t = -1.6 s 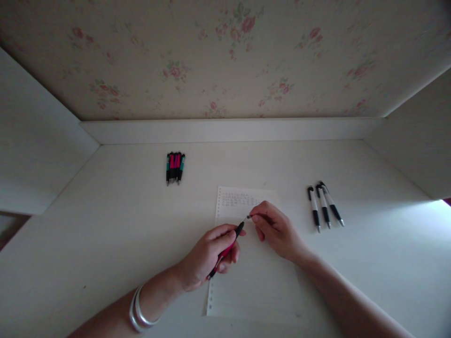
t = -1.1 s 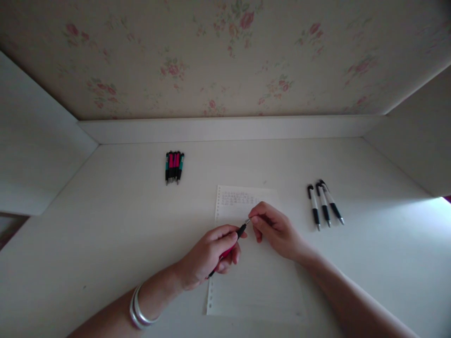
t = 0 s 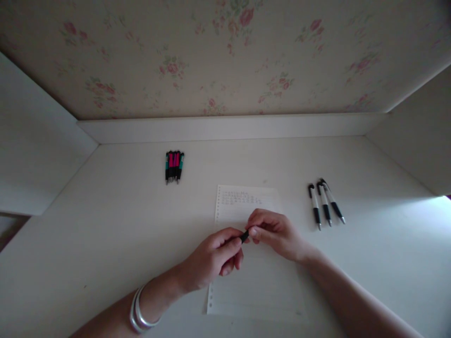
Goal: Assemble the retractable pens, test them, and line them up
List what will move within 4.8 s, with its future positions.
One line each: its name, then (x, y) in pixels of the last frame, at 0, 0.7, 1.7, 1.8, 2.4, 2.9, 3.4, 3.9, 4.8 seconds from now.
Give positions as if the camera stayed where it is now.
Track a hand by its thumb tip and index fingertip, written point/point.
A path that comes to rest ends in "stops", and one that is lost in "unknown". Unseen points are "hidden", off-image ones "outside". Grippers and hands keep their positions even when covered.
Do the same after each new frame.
left hand: (245, 239)/(247, 247) (246, 241)/(247, 251) (247, 243)/(247, 256) (247, 243)/(247, 256) (246, 241)/(250, 251) stops
right hand: (249, 230)/(251, 239) (249, 236)/(249, 241) (247, 238)/(252, 248) (250, 237)/(248, 240) (253, 231)/(244, 232) (250, 234)/(255, 244) (252, 229)/(249, 231) stops

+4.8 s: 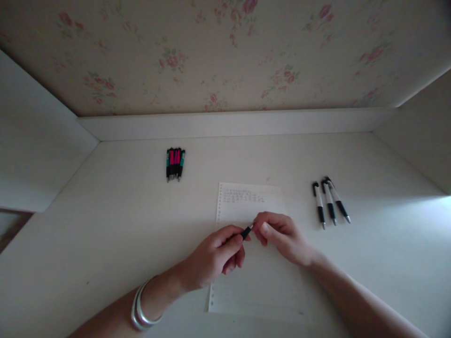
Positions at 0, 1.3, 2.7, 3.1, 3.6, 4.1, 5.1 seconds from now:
pink and black retractable pen: (232, 248) (240, 250) (250, 234) (250, 232) (289, 210) (267, 202) (273, 202)
silver pen tip cone: (252, 226) hidden (256, 199) (254, 196) (256, 200) (238, 197) (249, 207)
sheet of lined paper: (256, 250) (256, 250) (256, 250) (256, 250) (256, 250) (267, 246) (273, 245)
left hand: (245, 237)/(248, 249) (250, 246)/(250, 256) (258, 287)/(266, 243) (263, 289)/(267, 260) (251, 265)/(254, 262) (265, 301)/(270, 275) (267, 297)/(268, 279)
right hand: (255, 225)/(252, 233) (257, 221)/(254, 230) (262, 214)/(252, 209) (258, 222)/(246, 216) (272, 197)/(267, 208) (245, 189)/(244, 203) (256, 197)/(256, 206)

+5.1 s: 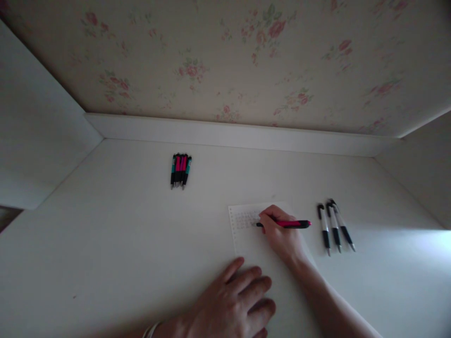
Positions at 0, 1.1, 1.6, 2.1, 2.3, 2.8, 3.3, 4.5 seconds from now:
pink and black retractable pen: (283, 224) (307, 221) (299, 228) (307, 218) (322, 225) (331, 228) stops
silver pen tip cone: (254, 224) (272, 206) (318, 220) hidden hidden hidden hidden (327, 250)
teal and black retractable pen: (188, 171) (188, 171) (188, 171) (188, 171) (188, 171) (188, 171) (188, 169) (269, 242)
left hand: (272, 330)/(272, 307) (272, 331)/(272, 308) (272, 332)/(274, 307) (271, 330)/(275, 305) (272, 332)/(277, 306) (264, 308)/(264, 298) (195, 184)/(187, 185) (244, 264)/(246, 272)
right hand: (263, 215)/(262, 224) (280, 202)/(278, 205) (297, 233)/(291, 228) (310, 236)/(296, 234) (323, 236)/(304, 233) (318, 237)/(305, 239) (308, 242)/(293, 249) (274, 236)/(259, 235)

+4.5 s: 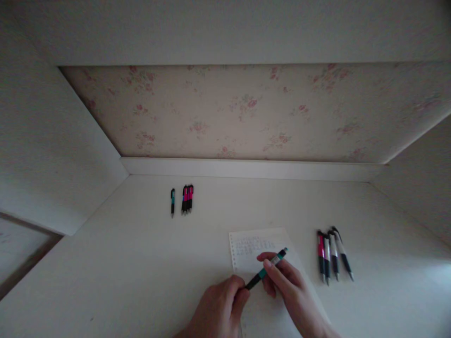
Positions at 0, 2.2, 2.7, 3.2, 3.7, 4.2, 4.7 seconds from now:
teal and black retractable pen: (266, 269) hidden hidden (243, 287) (245, 281) (242, 280) (237, 277)
black rubber pen grip: (254, 282) hidden hidden (258, 281) (258, 275) (255, 274) (249, 273)

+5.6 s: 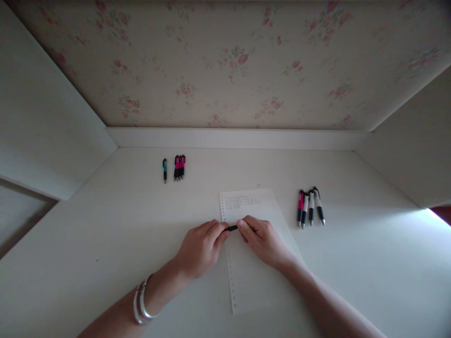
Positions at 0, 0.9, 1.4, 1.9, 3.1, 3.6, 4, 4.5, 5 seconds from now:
teal and black retractable pen: (221, 231) (220, 234) (221, 235) (224, 232) (219, 250) (225, 242) stops
black rubber pen grip: (232, 228) (231, 230) (232, 232) (235, 228) (230, 244) (234, 239) stops
left hand: (227, 234)/(230, 232) (223, 233)/(226, 239) (223, 234)/(225, 242) (224, 238)/(230, 232) (227, 240)/(215, 261) (230, 243)/(227, 253) (227, 237)/(220, 256) stops
right hand: (239, 222)/(246, 238) (239, 225)/(244, 238) (241, 227)/(243, 241) (241, 225)/(251, 243) (238, 242)/(238, 252) (239, 236)/(240, 237) (240, 236)/(236, 234) (241, 235)/(236, 237) (239, 235)/(237, 241)

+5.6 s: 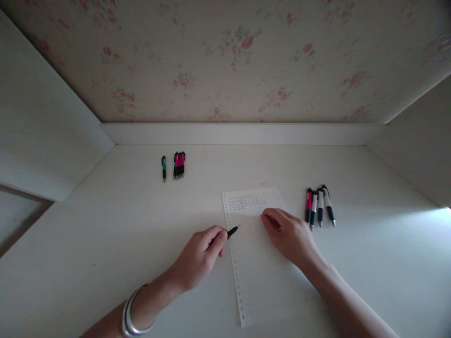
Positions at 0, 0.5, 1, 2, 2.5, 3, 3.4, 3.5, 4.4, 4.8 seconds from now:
teal and black retractable pen: (221, 239) (219, 236) (223, 237) (223, 241) (227, 243) (232, 246) stops
black rubber pen grip: (232, 232) (229, 226) (234, 230) (261, 211) (255, 213) stops
left hand: (228, 232)/(223, 252) (225, 230)/(224, 245) (232, 236)/(240, 229) (233, 239)/(233, 248) (235, 246)/(233, 244) (236, 251)/(236, 249) stops
right hand: (263, 217)/(260, 219) (254, 225)/(245, 219) (242, 253)/(227, 236) (258, 218)/(254, 215) (244, 238)/(247, 242) (241, 242)/(242, 240) (241, 245)/(241, 241) (240, 242)/(244, 248) (240, 242)/(243, 245) (240, 244)/(242, 241)

